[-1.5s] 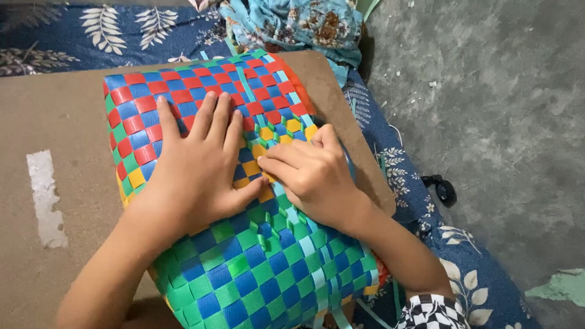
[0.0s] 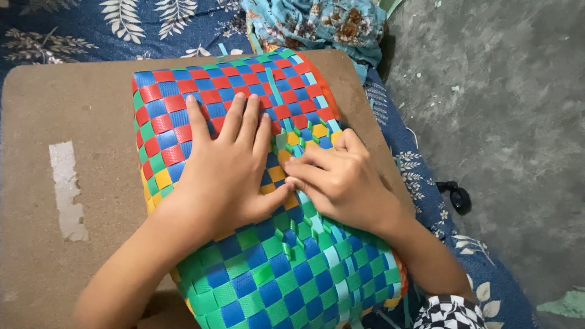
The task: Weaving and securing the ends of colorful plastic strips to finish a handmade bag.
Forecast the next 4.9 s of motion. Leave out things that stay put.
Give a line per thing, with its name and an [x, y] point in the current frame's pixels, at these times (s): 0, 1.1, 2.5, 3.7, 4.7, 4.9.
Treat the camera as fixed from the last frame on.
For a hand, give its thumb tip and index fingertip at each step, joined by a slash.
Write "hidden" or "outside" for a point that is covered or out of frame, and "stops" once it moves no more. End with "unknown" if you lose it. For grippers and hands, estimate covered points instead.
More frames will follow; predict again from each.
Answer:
multicolored woven plastic bag: [267, 190] [264, 181] [269, 183] [267, 181] [266, 179] [264, 178]
light teal plastic strip: [297, 187] [282, 142] [280, 131] [289, 136] [285, 141] [284, 141]
left hand: [299, 185]/[268, 114] [300, 198]/[265, 112] [299, 204]/[273, 125] [305, 203]/[277, 123] [301, 194]/[276, 122] [300, 197]/[277, 122]
right hand: [288, 175]/[286, 169] [272, 132]/[279, 129] [288, 145]/[291, 133] [291, 145]/[300, 113] [285, 140]/[282, 131] [287, 138]/[282, 133]

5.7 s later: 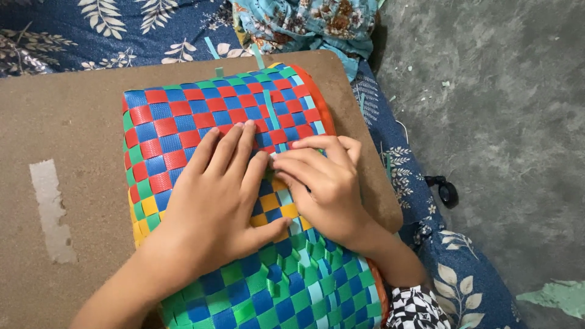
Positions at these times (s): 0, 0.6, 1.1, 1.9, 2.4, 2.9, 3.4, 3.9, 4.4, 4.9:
multicolored woven plastic bag: [251, 203] [254, 201] [257, 205] [255, 209] [258, 213] [256, 211] [255, 215] [253, 214] [259, 214] [261, 218]
light teal plastic strip: [273, 162] [272, 167] [276, 169] [275, 174] [275, 173] [274, 171] [275, 172] [270, 170] [274, 168] [276, 168]
left hand: [291, 224]/[265, 149] [293, 225]/[266, 147] [294, 222]/[267, 149] [292, 214]/[263, 154] [293, 218]/[265, 152] [290, 212]/[261, 155] [292, 218]/[257, 160] [290, 216]/[253, 165] [291, 218]/[261, 159] [292, 220]/[261, 159]
right hand: [278, 164]/[273, 162] [283, 164]/[276, 168] [278, 174]/[282, 170] [275, 177]/[281, 170] [284, 179]/[277, 172] [280, 181]/[282, 181] [281, 171]/[277, 175] [272, 177]/[272, 164] [279, 167]/[278, 169] [277, 169]/[279, 171]

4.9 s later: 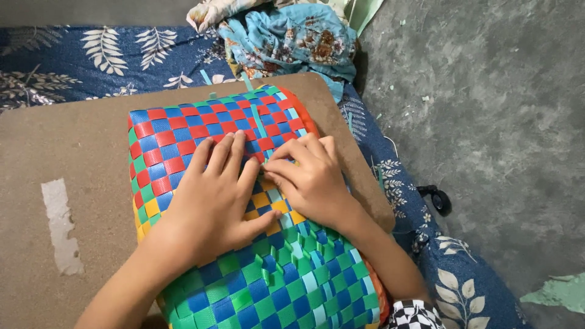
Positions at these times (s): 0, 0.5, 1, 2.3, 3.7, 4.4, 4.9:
light teal plastic strip: [264, 168] [275, 173] [282, 180] [273, 171] [265, 164] stops
left hand: [281, 214]/[252, 163] [287, 212]/[278, 161] [276, 207]/[283, 174] [264, 192]/[266, 177] [254, 178]/[263, 170] [244, 180]/[243, 154] [241, 179]/[240, 159]
right hand: [266, 169]/[267, 171] [277, 174]/[270, 149] [286, 185]/[275, 158] [294, 184]/[272, 173] [297, 186]/[272, 159] [278, 191]/[261, 164] [277, 194]/[264, 167]

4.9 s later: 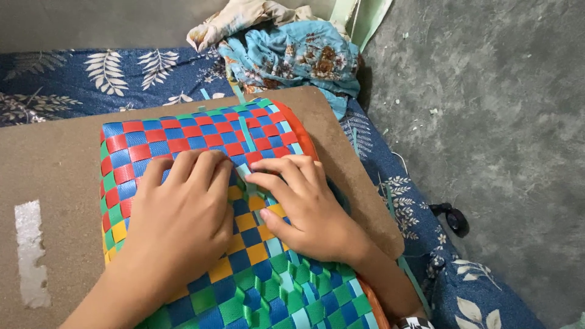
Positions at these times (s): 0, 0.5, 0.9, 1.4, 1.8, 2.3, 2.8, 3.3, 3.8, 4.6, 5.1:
multicolored woven plastic bag: [230, 228] [231, 229] [233, 227] [234, 232] [239, 233] [239, 224] [234, 218] [239, 225] [246, 242] [234, 228] [238, 231]
left hand: [221, 194]/[221, 171] [224, 193]/[223, 174] [228, 193]/[229, 179] [238, 201]/[240, 179] [243, 200]/[245, 186] [244, 201]/[245, 186] [264, 216]/[275, 188] [311, 314]/[331, 278] outside/[326, 305] [281, 315]/[320, 300] outside/[326, 298]
right hand: [263, 212]/[249, 179] [266, 212]/[252, 188] [266, 207]/[255, 191] [274, 196]/[259, 182] [275, 196]/[266, 167] [271, 192]/[263, 170] [247, 184]/[220, 147] [235, 186]/[205, 142] [231, 182]/[209, 178] [225, 170]/[199, 138] [229, 196]/[194, 162]

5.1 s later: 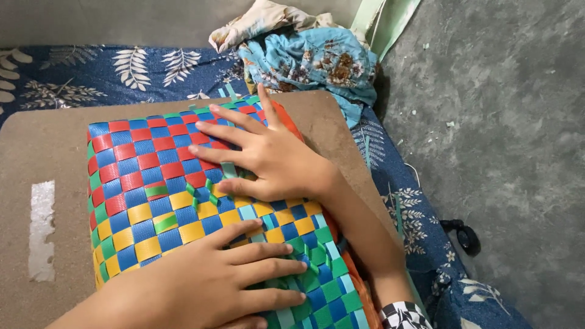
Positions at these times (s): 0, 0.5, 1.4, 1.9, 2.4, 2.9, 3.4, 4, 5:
multicolored woven plastic bag: [224, 221] [220, 217] [220, 217] [218, 212] [219, 214] [225, 224] [227, 234] [233, 221] [227, 221]
light teal plastic strip: [229, 170] [230, 173] [237, 164] [235, 154] [232, 156] [219, 154] [220, 143] [228, 142] [225, 141]
left hand: [270, 324]/[305, 297] [267, 289]/[306, 270] [262, 309]/[306, 271] [260, 320]/[305, 270] outside/[304, 269] outside/[303, 270] [235, 193]/[229, 174] [235, 192]/[226, 180] [236, 194]/[222, 191]
right hand: [219, 187]/[190, 152] [217, 170]/[203, 165] [223, 136]/[229, 141] [232, 168]/[221, 163] [221, 173]/[225, 161] [214, 170]/[236, 159] [223, 152]/[220, 111] [222, 152]/[220, 107] [224, 155]/[228, 146]

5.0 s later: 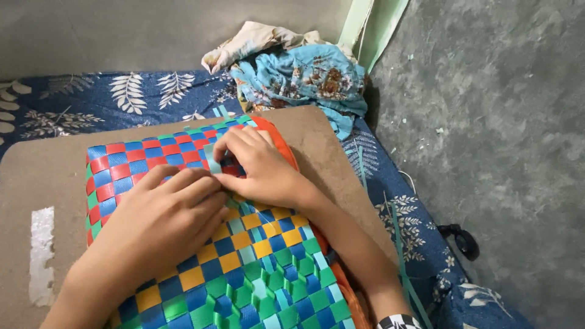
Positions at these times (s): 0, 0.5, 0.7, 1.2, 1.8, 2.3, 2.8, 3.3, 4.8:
light teal plastic strip: [213, 161] [216, 167] [221, 172] [222, 167] [221, 171] [222, 176] [224, 173] [223, 181] [216, 175]
left hand: [227, 209]/[214, 207] [223, 203]/[211, 210] [192, 206]/[168, 231] [201, 268]/[160, 282] [236, 276]/[185, 284] [238, 266]/[185, 278] [239, 264]/[191, 269] [237, 261]/[190, 266] [234, 255]/[187, 256]
right hand: [215, 173]/[219, 165] [219, 184]/[216, 167] [219, 187]/[211, 158] [220, 183]/[216, 145] [220, 181]/[215, 157] [219, 182]/[208, 171] [218, 183]/[213, 168] [222, 187]/[213, 165] [206, 189]/[217, 175]

